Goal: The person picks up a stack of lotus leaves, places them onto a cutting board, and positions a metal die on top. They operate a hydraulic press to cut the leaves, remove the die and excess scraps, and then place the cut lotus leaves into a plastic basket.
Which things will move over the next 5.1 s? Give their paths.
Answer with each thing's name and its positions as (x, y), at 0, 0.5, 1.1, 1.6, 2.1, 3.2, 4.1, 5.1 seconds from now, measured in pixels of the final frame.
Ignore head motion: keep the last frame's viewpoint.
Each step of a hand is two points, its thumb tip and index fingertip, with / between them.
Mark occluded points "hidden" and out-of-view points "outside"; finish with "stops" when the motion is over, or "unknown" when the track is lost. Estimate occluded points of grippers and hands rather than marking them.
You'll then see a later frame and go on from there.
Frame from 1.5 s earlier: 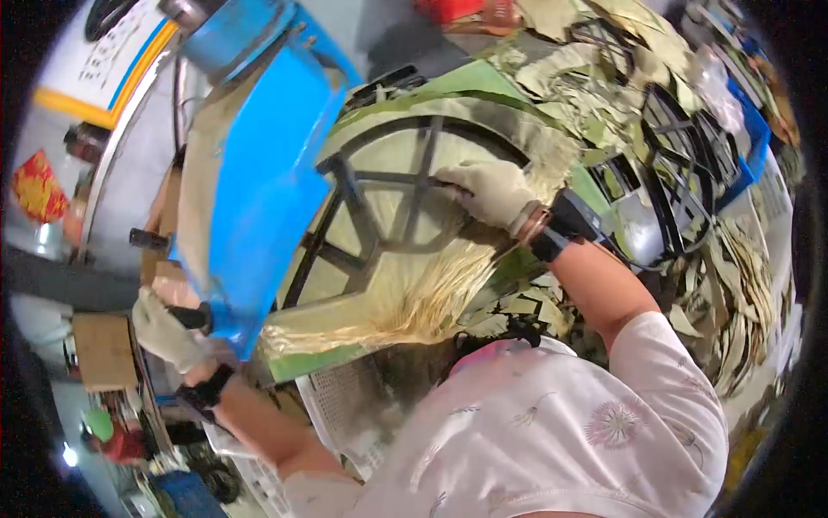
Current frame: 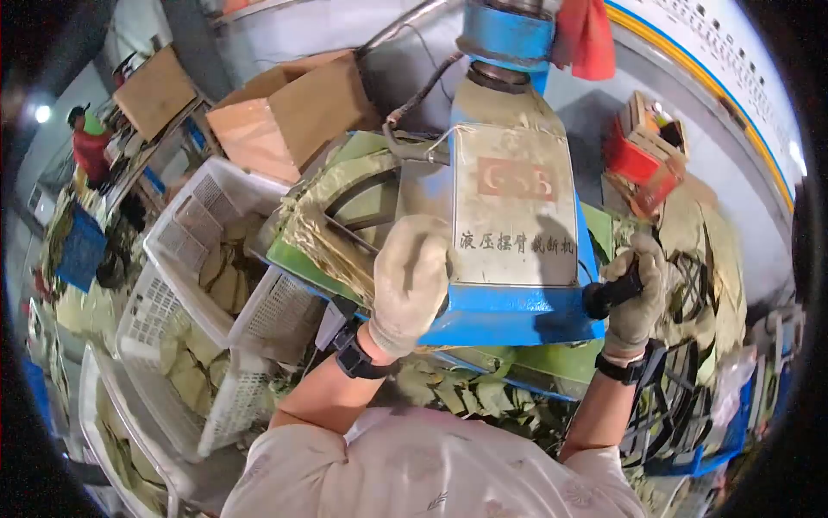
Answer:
blue hydraulic press swing arm: (507, 214) (501, 214) (405, 169) (396, 174) (398, 165) (424, 104) stops
lotus leaf edge scraps: (317, 240) (317, 240) (317, 240) (317, 240) (317, 240) (428, 292) (562, 187) (655, 298)
left hand: (434, 239)/(444, 231) (435, 247)/(440, 243) (275, 110)/(286, 123) (285, 117)/(290, 113) (274, 79)/(292, 98) (314, 219)/(334, 221) (467, 313)/(457, 281) (454, 330)/(456, 293)
right hand: (656, 258)/(634, 238) (652, 258)/(626, 246) (343, 198)/(324, 207) (313, 189)/(299, 196) (396, 313)/(444, 263) (469, 306)/(484, 263) (586, 268)/(583, 260) (548, 351)/(561, 343)

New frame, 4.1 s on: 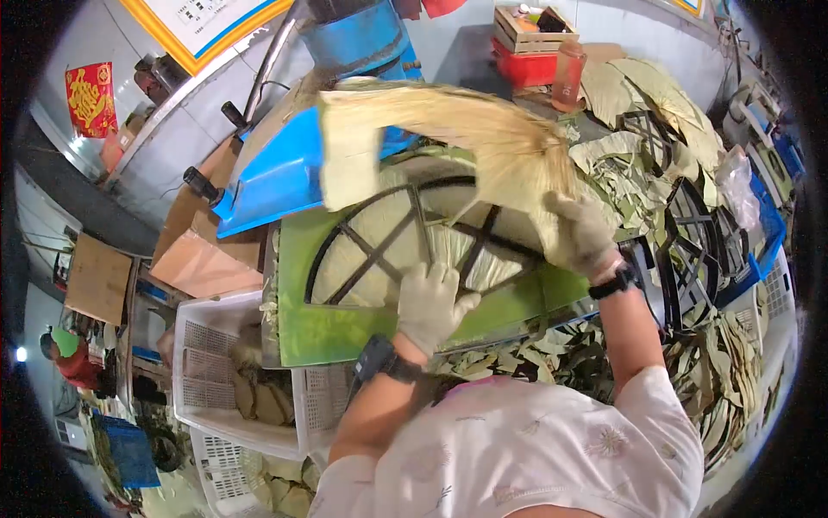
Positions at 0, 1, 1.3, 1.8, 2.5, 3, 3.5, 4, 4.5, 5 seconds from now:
black fan-shaped metal die: (374, 254) (374, 254) (374, 254) (374, 254) (374, 254) (370, 264) (569, 186) (631, 190) (606, 201) (606, 201)
black fan-shaped metal die: (483, 236) (483, 236) (489, 264) (584, 168) (614, 171) stops
fan-shaped stack of lotus leaves: (472, 249) (472, 249) (472, 249) (472, 249) (472, 249) (472, 249) (472, 249) (472, 249) (491, 256) (408, 309)
lotus leaf edge scraps: (485, 136) (627, 171) (627, 171) (627, 171) hidden hidden hidden hidden hidden hidden
left hand: (477, 302)/(451, 281) (476, 326)/(456, 293) (495, 336)/(482, 294) (460, 317)/(430, 281) (431, 311)/(394, 286) (430, 328)/(395, 282) (425, 326)/(387, 297) (428, 313)/(391, 292) (464, 335)/(433, 300) (418, 338)/(418, 312)
right hand: (552, 196)/(546, 191) (567, 285)/(574, 272) (517, 282)/(517, 271) (594, 194)/(598, 186) (458, 204)/(452, 189) (404, 264)/(406, 259) (588, 216)/(593, 203) (638, 215)/(645, 212) (498, 221)/(503, 191) (521, 239)/(498, 232)

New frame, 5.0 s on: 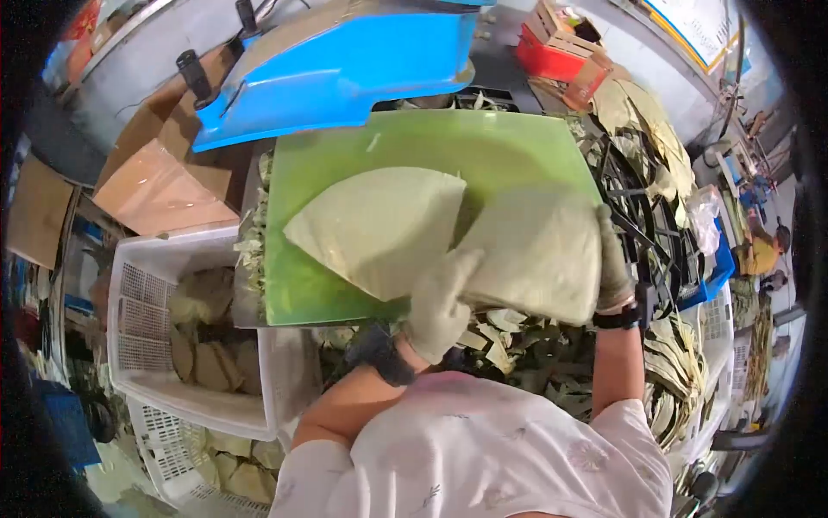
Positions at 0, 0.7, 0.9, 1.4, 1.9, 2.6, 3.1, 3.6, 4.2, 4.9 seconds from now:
fan-shaped stack of lotus leaves: (533, 253) (381, 241) (361, 293) (374, 246) (398, 229) (412, 260) (240, 376) (250, 482) (227, 490) (262, 497)
fan-shaped stack of lotus leaves: (382, 231) (382, 231) (351, 301) (360, 255) (389, 195) (393, 228) (235, 371) (250, 482) (227, 490) (262, 497)
left hand: (472, 293)/(481, 264) (322, 336)/(330, 325) (337, 340)/(352, 321) (358, 324)/(353, 285) (323, 288)/(318, 254) (406, 329)/(380, 300) (268, 461)/(242, 449) (247, 493)/(246, 486) (227, 499)/(230, 498) outside
right hand: (594, 206)/(556, 197) (398, 189)/(408, 162) (402, 238)/(403, 207) (472, 271)/(429, 268) (471, 251)/(458, 237) (482, 287)/(469, 252) (409, 312)/(373, 297) (279, 292)/(285, 260) (236, 317)/(235, 289) (255, 420)/(253, 407)

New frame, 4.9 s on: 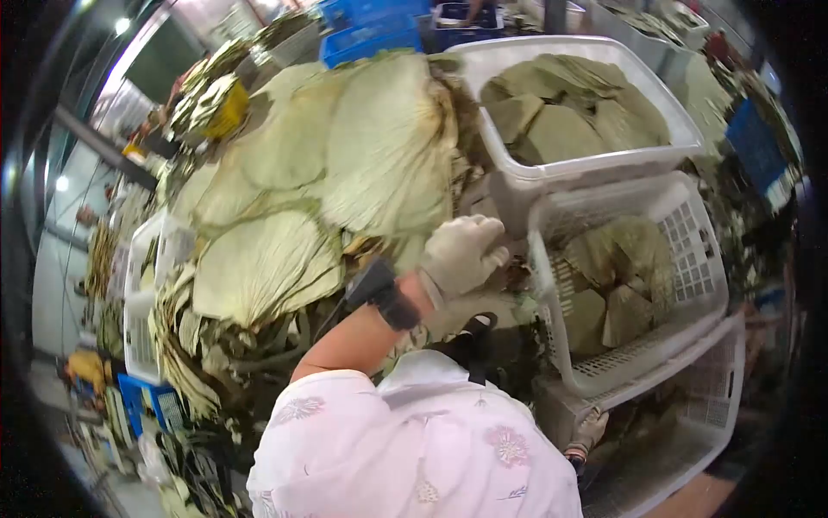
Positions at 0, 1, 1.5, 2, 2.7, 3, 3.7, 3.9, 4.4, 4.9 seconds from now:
stack of large whole lotus leaves: (382, 149) (382, 149) (376, 121) (376, 122) (372, 143) (377, 133) (621, 268) (621, 309) (652, 489) hidden
left hand: (504, 253)/(500, 232) (438, 112)/(411, 82) (452, 121)/(419, 83) (441, 118)/(444, 94) (430, 93)/(412, 88) (393, 65)/(386, 59) (590, 303)/(630, 311) (574, 353)/(603, 372) (585, 435)/(616, 442) outside
right hand: (598, 405)/(600, 406) (578, 419)/(595, 419) (577, 417)/(597, 418) (577, 413)/(599, 414) (576, 410)/(600, 416) (586, 409)/(599, 414) (656, 328)/(657, 296) (629, 370)/(627, 354) outside unknown

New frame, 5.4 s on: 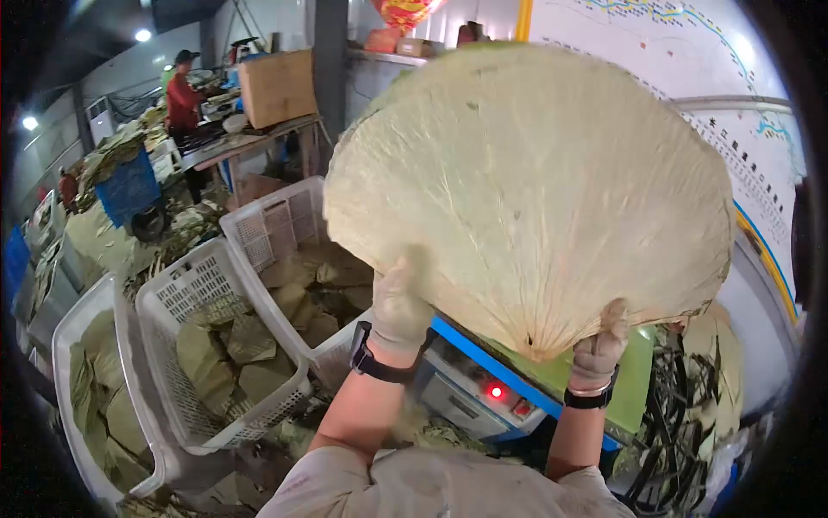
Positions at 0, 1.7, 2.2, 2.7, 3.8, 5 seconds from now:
stack of large whole lotus leaves: (530, 194) (529, 255) (529, 261) (496, 360) (549, 309) (536, 349)
left hand: (402, 263)/(422, 244) (415, 260)/(434, 253) (433, 265)/(450, 256) (426, 305)/(431, 297) (471, 305)/(482, 304) (566, 341)/(570, 304)
right hand: (616, 314)/(609, 287) (607, 343)/(605, 321) (608, 361)/(602, 345) (585, 395)/(582, 375) (631, 392)/(621, 380) (621, 366)/(620, 365)

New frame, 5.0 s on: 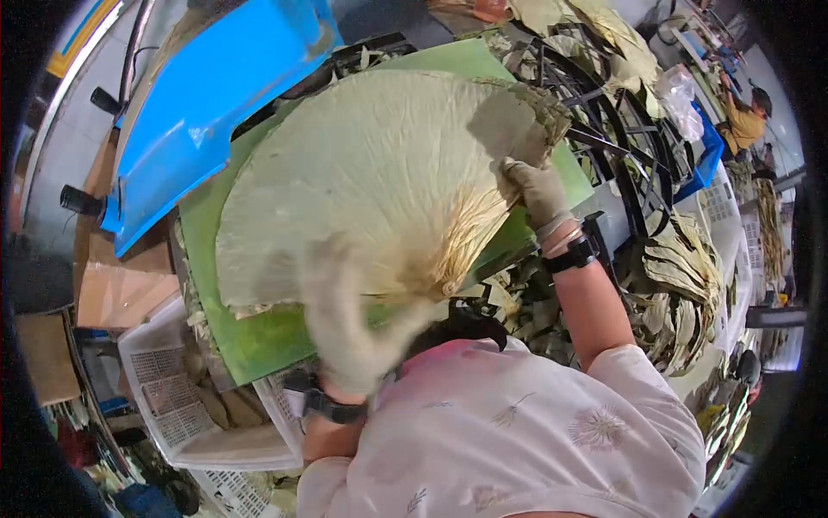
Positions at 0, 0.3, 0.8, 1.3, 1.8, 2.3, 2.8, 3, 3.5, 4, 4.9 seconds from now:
black fan-shaped metal die: (595, 123) (595, 123) (563, 94) (468, 95) (307, 195) (302, 201) (302, 201) (302, 201) (302, 201) (302, 201) (306, 193)
black fan-shaped metal die: (576, 97) (576, 97) (576, 97) (576, 97) (576, 97) (576, 97) (547, 82) (562, 77) (466, 124) (444, 137) (444, 137)
left hand: (407, 299)/(346, 249) (461, 280)/(437, 243) (468, 270)/(434, 243) (454, 281)/(437, 246) (450, 282)/(440, 243) (462, 274)/(434, 244) (466, 272)/(436, 246) (465, 267)/(440, 244) (464, 275)/(438, 246) (467, 276)/(443, 246) (390, 220)/(376, 214)
right hand: (505, 158)/(500, 154) (518, 154)/(510, 153) (581, 115)/(583, 104) (521, 108)/(508, 92) (326, 188)/(313, 176) (515, 110)/(513, 97) (557, 101)/(562, 95) (565, 90)/(571, 88) (501, 141)/(499, 122) (470, 156)/(466, 136) (468, 155)/(461, 136)

